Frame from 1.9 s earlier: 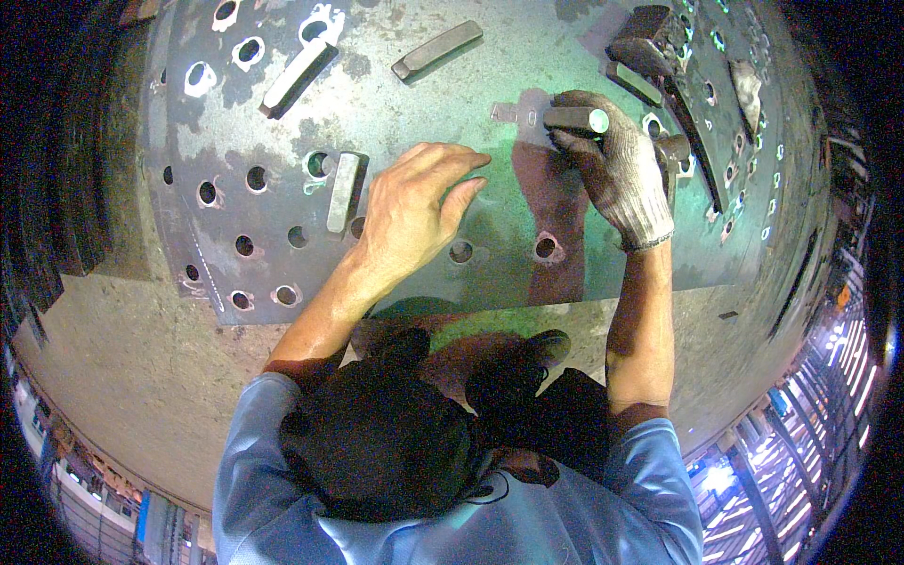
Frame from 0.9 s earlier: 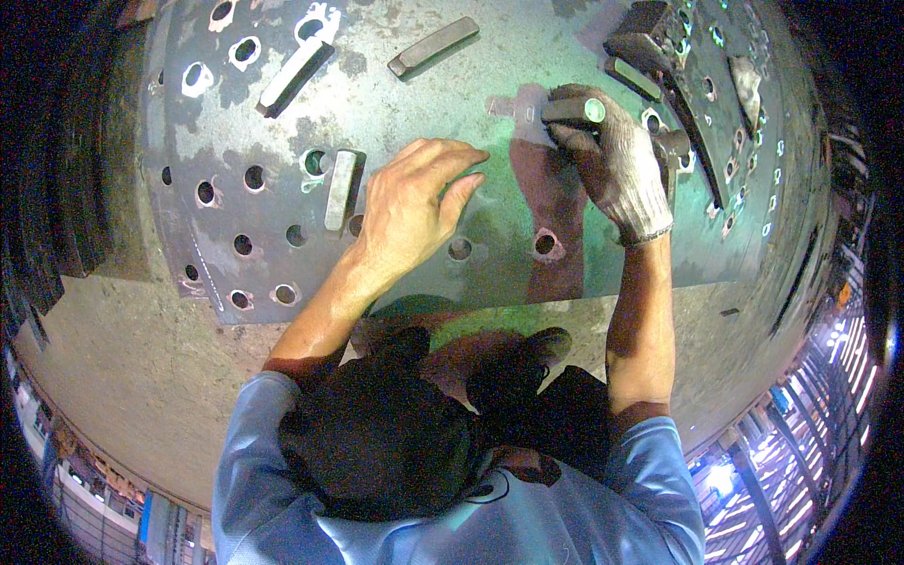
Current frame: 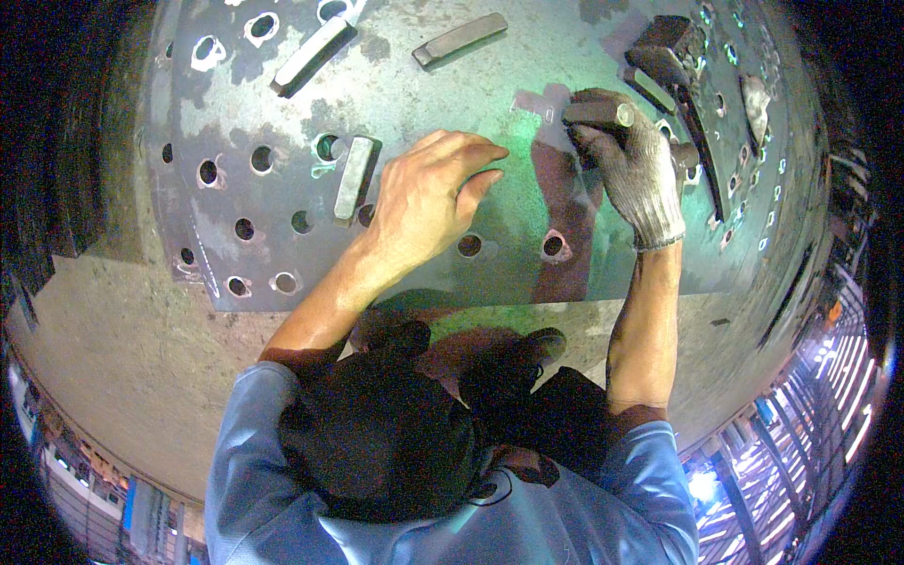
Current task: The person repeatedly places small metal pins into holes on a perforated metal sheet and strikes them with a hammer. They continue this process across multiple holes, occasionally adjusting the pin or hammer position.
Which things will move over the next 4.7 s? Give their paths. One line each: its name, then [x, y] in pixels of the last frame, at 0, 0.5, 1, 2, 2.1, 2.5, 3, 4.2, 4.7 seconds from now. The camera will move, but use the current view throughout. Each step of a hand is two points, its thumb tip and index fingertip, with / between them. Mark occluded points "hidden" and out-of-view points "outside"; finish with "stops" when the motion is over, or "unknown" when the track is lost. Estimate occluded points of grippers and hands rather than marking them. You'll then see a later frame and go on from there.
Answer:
steel stamping punch with round end: [597, 113] [594, 117] [593, 118] [570, 113] [560, 105] [555, 103] [560, 105] [561, 106] [570, 108]
small hammer with dark handle: [682, 169] [682, 169] [682, 169] [668, 188] [665, 183] [664, 185] [663, 184] [664, 183] [682, 205]
right hand: [585, 130]/[578, 114] [582, 134]/[577, 111] [582, 136]/[576, 109] [667, 176]/[692, 178] [661, 170]/[687, 171] [658, 171]/[684, 171] [659, 172]/[684, 171] [657, 176]/[681, 183] [670, 212]/[657, 216]

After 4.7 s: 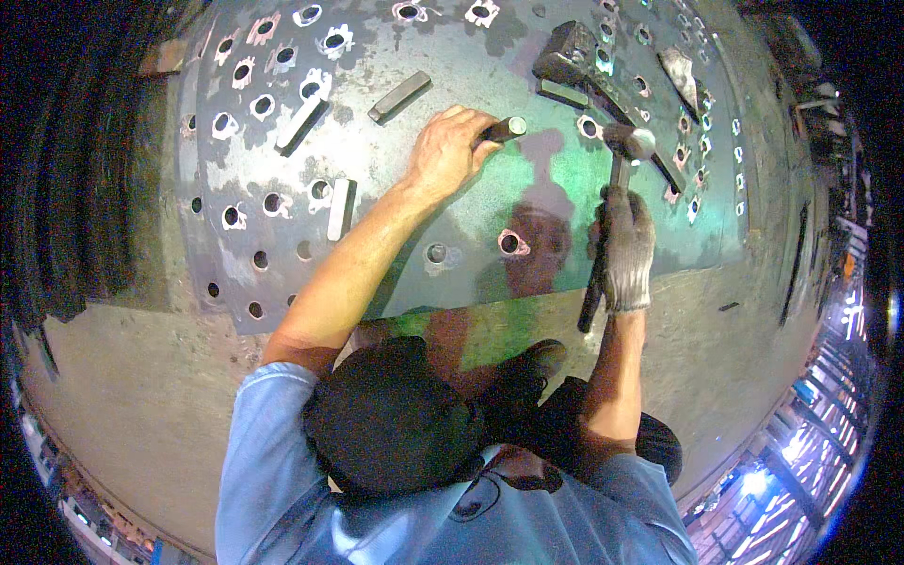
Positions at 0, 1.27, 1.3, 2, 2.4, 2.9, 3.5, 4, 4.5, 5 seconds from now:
steel stamping punch with round end: [503, 130] [458, 110] [449, 112] [428, 153] [511, 198] [520, 202] [525, 128] stops
small hammer with dark handle: [619, 181] [644, 168] [638, 165] [623, 163] stops
left hand: [497, 149]/[493, 123] [469, 135]/[450, 114] [463, 137]/[443, 118] [450, 167]/[445, 145] [492, 215]/[495, 186] [489, 222]/[496, 193] [449, 203]/[446, 181] [452, 205]/[446, 184] stops
right hand: [609, 190]/[604, 199] [631, 176]/[651, 175] [626, 172]/[649, 170] [555, 141]/[569, 134] [559, 153]/[573, 132] [513, 220]/[506, 188] [518, 143]/[517, 121] [512, 145]/[512, 123] stops

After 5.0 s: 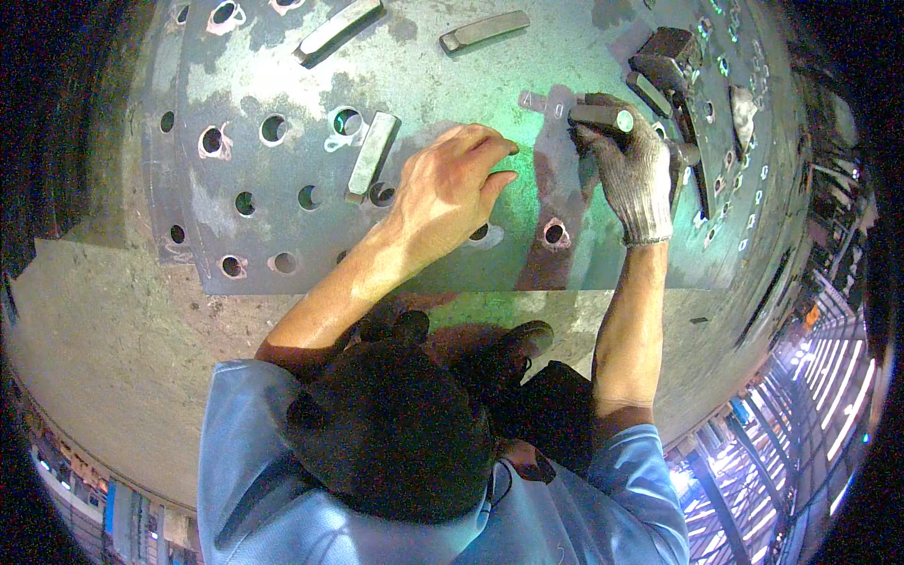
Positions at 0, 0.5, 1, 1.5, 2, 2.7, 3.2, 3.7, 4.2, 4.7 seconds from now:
steel stamping punch with round end: [600, 117] [594, 111] [588, 111] [591, 111] [588, 110] [571, 105] [573, 107] stops
small hammer with dark handle: [678, 178] [678, 178] [678, 178] [678, 178] [678, 178] [664, 178] [663, 178] [663, 175] [668, 183] [653, 183]
left hand: [508, 179]/[509, 152] [533, 144]/[539, 108] [519, 145]/[515, 115] [518, 144]/[517, 116] [565, 141]/[568, 90] [563, 124]/[563, 95] [563, 124]/[566, 94] stops
right hand: [582, 130]/[585, 108] [578, 128]/[583, 103] [571, 125]/[581, 100] [572, 126]/[581, 100] [577, 128]/[591, 100] [655, 175]/[677, 181] [653, 175]/[677, 183] [654, 175]/[675, 184] [662, 186]/[667, 198] [640, 190]/[641, 198]

